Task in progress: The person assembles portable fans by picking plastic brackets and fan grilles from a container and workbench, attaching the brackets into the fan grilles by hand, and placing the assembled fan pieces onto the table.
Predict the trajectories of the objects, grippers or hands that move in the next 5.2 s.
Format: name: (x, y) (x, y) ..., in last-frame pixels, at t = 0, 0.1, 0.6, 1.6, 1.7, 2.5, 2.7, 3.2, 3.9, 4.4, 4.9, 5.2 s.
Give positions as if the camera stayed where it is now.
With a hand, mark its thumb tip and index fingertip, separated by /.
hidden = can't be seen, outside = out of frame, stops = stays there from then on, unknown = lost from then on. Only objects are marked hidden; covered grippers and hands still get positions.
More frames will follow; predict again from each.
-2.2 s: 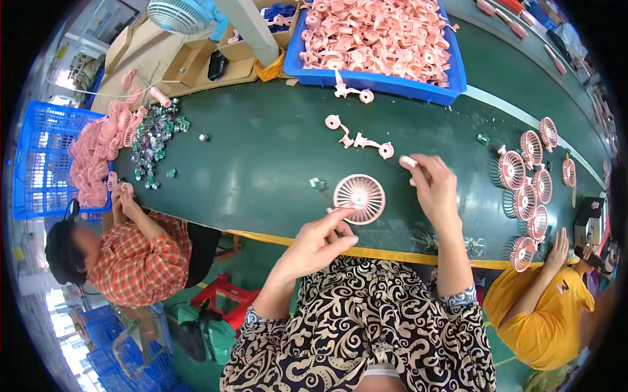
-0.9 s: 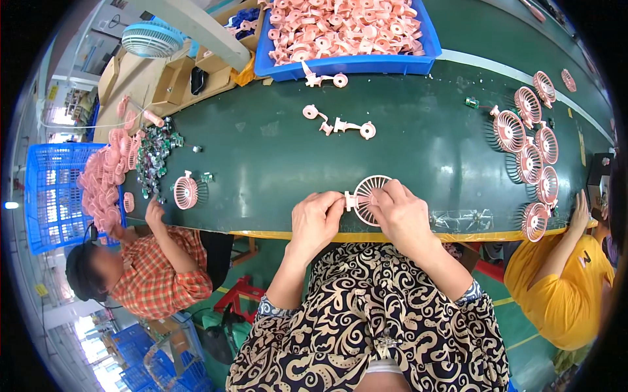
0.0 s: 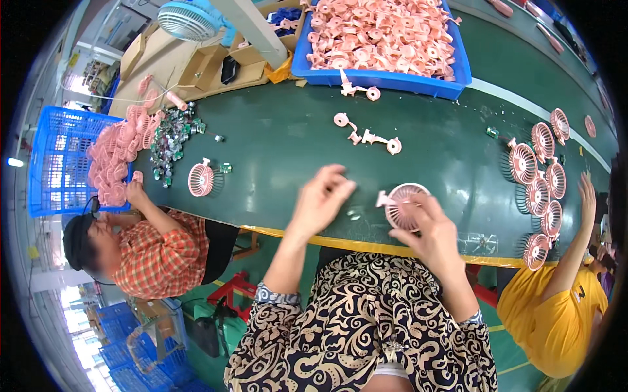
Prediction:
pink round fan grille: (408, 207) (428, 199) (505, 164) stops
pink round fan grille: (200, 179) (200, 179) (201, 176) (363, 197) (365, 197) (372, 212) (375, 210) (375, 211) (376, 212) (373, 213) (372, 214) (375, 210)
pink plastic bracket: (394, 202) (415, 191) hidden hidden hidden hidden hidden hidden hidden hidden hidden hidden
pink plastic bracket: (382, 141) (382, 141) (380, 141) (438, 180) (439, 180) (368, 211) (369, 207) (360, 208) (358, 208) (361, 207) (362, 209) hidden
left hand: (348, 186)/(344, 171) (314, 171)/(306, 157) (195, 177)/(178, 170) (341, 208)/(342, 177) (339, 207)/(337, 177) (345, 206)/(344, 203) (349, 207)/(348, 205) (353, 207)/(349, 211) (364, 212)/(349, 197) (355, 212)/(352, 191) (353, 212)/(349, 190) (352, 211)/(346, 189)
right hand: (395, 232)/(406, 206) (417, 218)/(428, 198) (389, 165)/(396, 145) (439, 195)/(442, 182) (439, 195)/(442, 182) (382, 215)/(387, 203) (384, 213)/(390, 200) (381, 217)/(384, 203) (378, 218)/(379, 209) (374, 218)/(376, 211) (372, 221)/(375, 215) (363, 233)/(368, 210)

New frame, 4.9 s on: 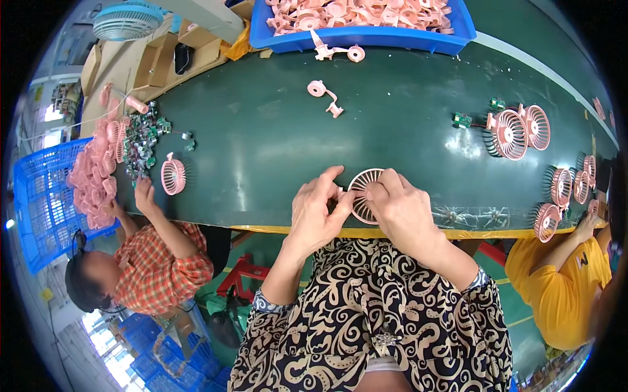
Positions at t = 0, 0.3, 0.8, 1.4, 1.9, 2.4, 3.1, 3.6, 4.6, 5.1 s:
pink round fan grille: (370, 196) (374, 192) (501, 145) (507, 152) stops
pink round fan grille: (173, 176) (173, 176) (173, 176) (209, 164) (335, 166) (331, 166) (344, 173) (348, 176) (376, 191) (376, 192)
pink plastic bracket: (326, 95) (326, 95) (326, 95) (335, 118) (414, 140) (439, 154) (454, 156) (433, 154) (362, 192) (365, 193)
left hand: (349, 195)/(341, 170) (347, 194)/(337, 168) (194, 167)/(173, 163) (209, 178)/(207, 175) (339, 208)/(335, 181) (300, 175)/(293, 157) (309, 178)/(308, 172) (311, 179)/(311, 175) (338, 190)/(336, 189) (358, 186)/(335, 162)
right hand: (371, 201)/(374, 195) (363, 218)/(365, 193) (502, 142)/(514, 135) (334, 112)/(331, 100) (412, 132)/(411, 116) (442, 144)/(442, 130) (452, 154)/(455, 140) (440, 160)/(449, 144) (373, 197)/(376, 186) (375, 197)/(378, 189)

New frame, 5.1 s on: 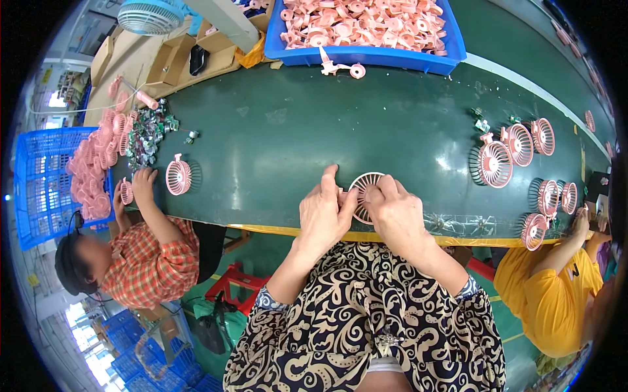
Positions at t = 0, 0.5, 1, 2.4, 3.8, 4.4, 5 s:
pink round fan grille: (371, 198) (376, 193) (524, 161) (539, 167) stops
pink round fan grille: (178, 176) (178, 176) (178, 176) (178, 176) (178, 176) (178, 176) (215, 159)
handful of pink plastic brackets: hidden hidden hidden (360, 30) (379, 91) (372, 90) (372, 90)
left hand: (355, 191)/(335, 167) (357, 186)/(343, 171) (346, 89)/(319, 59) (348, 15)/(323, 11) (334, 86)/(318, 69) (249, 112)/(230, 102) (212, 172)/(213, 173)
right hand: (370, 203)/(374, 195) (367, 224)/(374, 191) (509, 165)/(520, 159) (352, 45)/(386, 9) (427, 98)/(444, 75) (473, 87)/(461, 92) (457, 111)/(452, 115)

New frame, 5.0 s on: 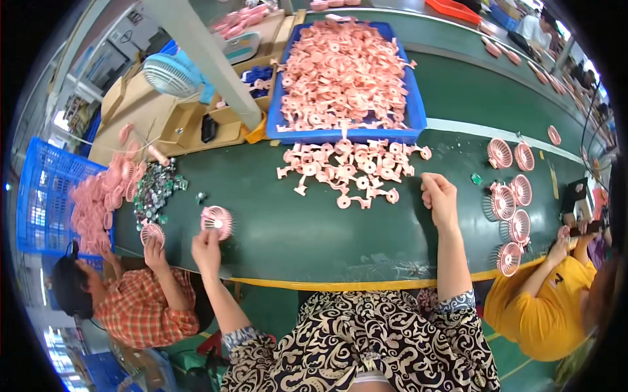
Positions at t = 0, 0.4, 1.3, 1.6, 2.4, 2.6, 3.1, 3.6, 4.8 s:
pink round fan grille: (216, 222) (334, 226) (331, 227) (334, 233) (353, 247) (354, 248) (354, 248) (358, 247) (477, 206)
pink round fan grille: (152, 235) (152, 235) (152, 235) (152, 235) (152, 235) (152, 235) (152, 235) (152, 235) (177, 238)
pink plastic bracket: (383, 194) (381, 195) (413, 222) (410, 225) (342, 247) (343, 246) (345, 248) (343, 245) hidden
left hand: (213, 234)/(213, 235) (326, 257)/(325, 236) (308, 241)/(301, 225) (307, 239)/(304, 237) (321, 247)/(320, 246) (322, 246)/(322, 246) (337, 240)/(319, 218) (342, 244)/(322, 220) (185, 236)/(175, 229)
right hand: (423, 173)/(419, 177) (389, 201)/(392, 191) (415, 219)/(420, 208) (413, 227)/(418, 213) (351, 254)/(357, 245) (352, 254)/(357, 246) (353, 251)/(358, 249) (353, 251)/(358, 245) (377, 205)/(381, 191)

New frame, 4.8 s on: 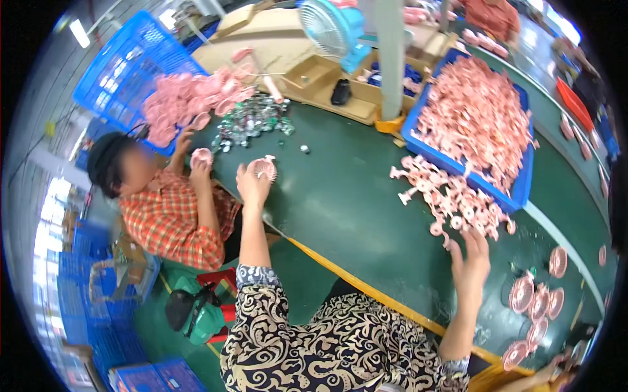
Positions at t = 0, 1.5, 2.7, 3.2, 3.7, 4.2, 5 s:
pink round fan grille: (261, 171) (396, 238) (413, 264) (429, 268) (525, 279) stops
pink round fan grille: (201, 159) (201, 159) (201, 159) (201, 159) (201, 159) (363, 232) (414, 252)
pink plastic bracket: (443, 234) (462, 274) (403, 259) (416, 262) hidden hidden hidden
pink plastic bracket: hidden hidden hidden hidden (482, 228) (483, 228) (476, 285)
left hand: (262, 173)/(255, 162) (370, 229)/(368, 224) (394, 252)/(390, 245) (394, 245)/(391, 229) (299, 188)/(287, 171) (358, 241)/(352, 228) (387, 244)/(388, 233)
right hand: (456, 245)/(465, 235) (467, 271)/(472, 261) (408, 270)/(413, 267) (409, 288)/(427, 267) (507, 262)/(515, 259) (487, 227)/(489, 220) (478, 284)/(487, 275)

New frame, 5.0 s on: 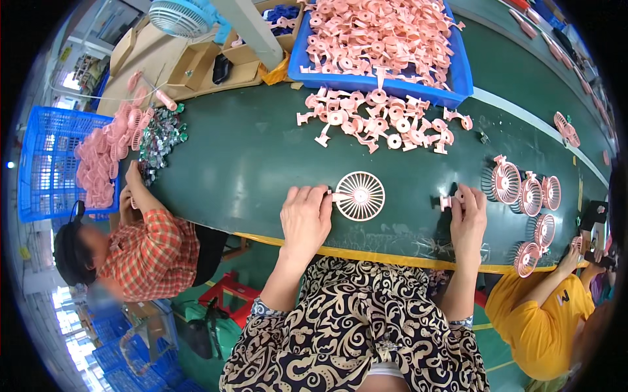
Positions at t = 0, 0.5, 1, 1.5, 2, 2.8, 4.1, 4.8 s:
pink round fan grille: (359, 196) (375, 194) (372, 193) (371, 193) (369, 194) (523, 174) stops
pink plastic bracket: (452, 201) (360, 193) (359, 197) (360, 197) hidden hidden hidden hidden
left hand: (330, 197)/(326, 186) (341, 204)/(340, 200) (338, 206)/(337, 204) (349, 194)/(337, 198) (350, 193)/(334, 175) (345, 187)/(342, 175) (345, 185)/(342, 175) (332, 184)/(329, 173)
right hand: (455, 199)/(461, 187) (370, 200)/(376, 186) (372, 199)/(375, 186) (370, 198)/(375, 196) (358, 216)/(366, 195) (470, 142)/(478, 131) (460, 138)/(462, 135) (454, 136)/(457, 132)

